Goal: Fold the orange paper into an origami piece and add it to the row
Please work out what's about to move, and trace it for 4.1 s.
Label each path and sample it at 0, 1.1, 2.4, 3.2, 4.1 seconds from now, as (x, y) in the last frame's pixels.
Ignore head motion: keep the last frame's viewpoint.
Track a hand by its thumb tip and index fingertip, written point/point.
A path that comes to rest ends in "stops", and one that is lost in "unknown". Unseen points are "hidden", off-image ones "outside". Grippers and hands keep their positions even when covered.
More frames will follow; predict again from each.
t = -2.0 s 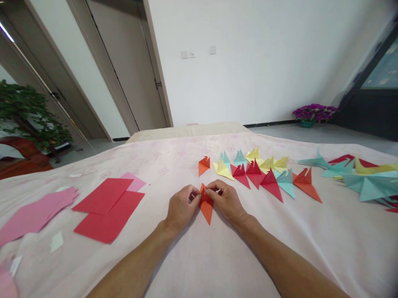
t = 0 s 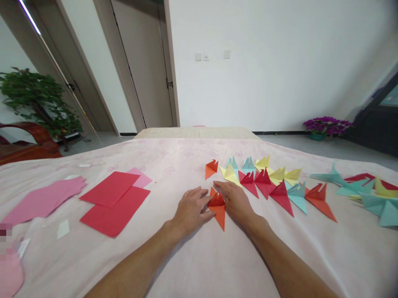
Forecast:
orange origami crane: (218, 207) (208, 211) (213, 223) (209, 221) (199, 204)
left hand: (214, 213)/(214, 200) (205, 194)/(205, 194) (212, 199)/(208, 207) (213, 195)/(209, 201) (195, 192)/(201, 183)
right hand: (229, 196)/(215, 184) (215, 205)/(212, 205) (216, 196)/(211, 198) (214, 187)/(213, 193) (205, 205)/(203, 197)

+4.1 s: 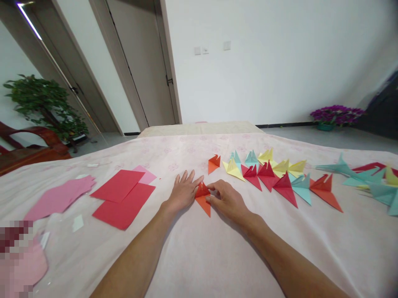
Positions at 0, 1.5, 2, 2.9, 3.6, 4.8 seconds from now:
orange origami crane: (203, 198) (216, 202) (216, 203) stops
left hand: (198, 187)/(203, 177) (208, 191)/(209, 193) (208, 192)/(208, 194) (211, 193)/(209, 194) stops
right hand: (208, 198)/(206, 190) (213, 189)/(213, 190) (211, 190)/(213, 192) (215, 192)/(211, 192) (215, 192)/(212, 193) (213, 185)/(213, 188)

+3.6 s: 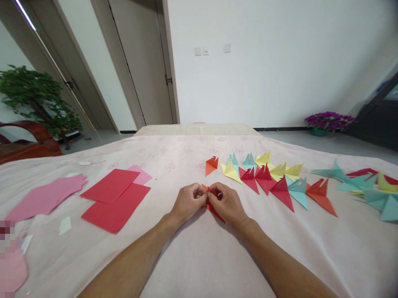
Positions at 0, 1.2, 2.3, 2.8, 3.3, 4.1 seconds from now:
left hand: (208, 196)/(207, 197) (211, 195)/(206, 198) (207, 191)/(207, 192) (208, 191)/(207, 192) (209, 186)/(209, 190) (207, 186)/(207, 190)

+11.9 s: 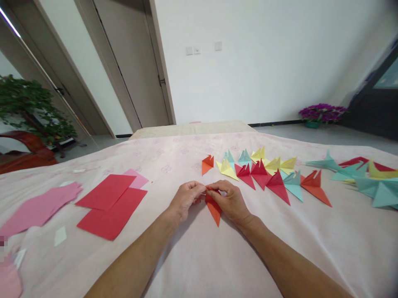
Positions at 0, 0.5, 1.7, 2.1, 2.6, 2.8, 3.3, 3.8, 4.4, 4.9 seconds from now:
left hand: (207, 189)/(205, 190) (207, 188)/(206, 191) (208, 189)/(206, 194) (207, 189)/(205, 193) (208, 187)/(207, 191) (209, 188)/(208, 190) (207, 187)/(208, 192) (209, 187)/(211, 188) (214, 197)/(217, 197) (213, 195)/(217, 194)
right hand: (210, 191)/(206, 190) (209, 191)/(205, 191) (209, 190)/(207, 191) (209, 189)/(207, 192) (210, 187)/(209, 189) (211, 186)/(209, 188) (212, 188)/(211, 190) (222, 178)/(214, 180) (227, 176)/(218, 176) (212, 189)/(211, 189)

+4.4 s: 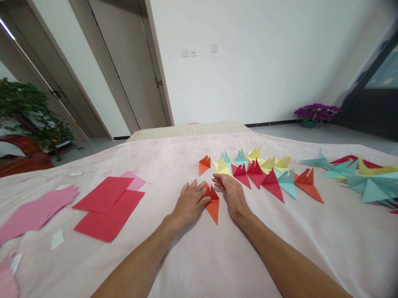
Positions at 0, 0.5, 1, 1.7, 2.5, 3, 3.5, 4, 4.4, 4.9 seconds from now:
orange origami crane: (212, 203) (210, 205) (209, 208) (209, 203) (209, 204) (208, 204) (211, 201) (219, 181) stops
left hand: (211, 197)/(214, 197) (209, 195)/(213, 193) (203, 192)/(206, 201) (214, 215)/(209, 189) (202, 217)/(192, 189) (201, 214)/(191, 190) (200, 212)/(192, 191) (198, 211)/(192, 191) (197, 208)/(193, 191) (195, 207)/(193, 191)
right hand: (223, 176)/(214, 176) (208, 189)/(207, 189) (209, 191)/(206, 193) (218, 202)/(207, 179) (223, 193)/(217, 176) (217, 208)/(213, 197) (218, 198)/(214, 197) (225, 179)/(222, 180) (226, 179)/(220, 171) (217, 156)/(211, 148)

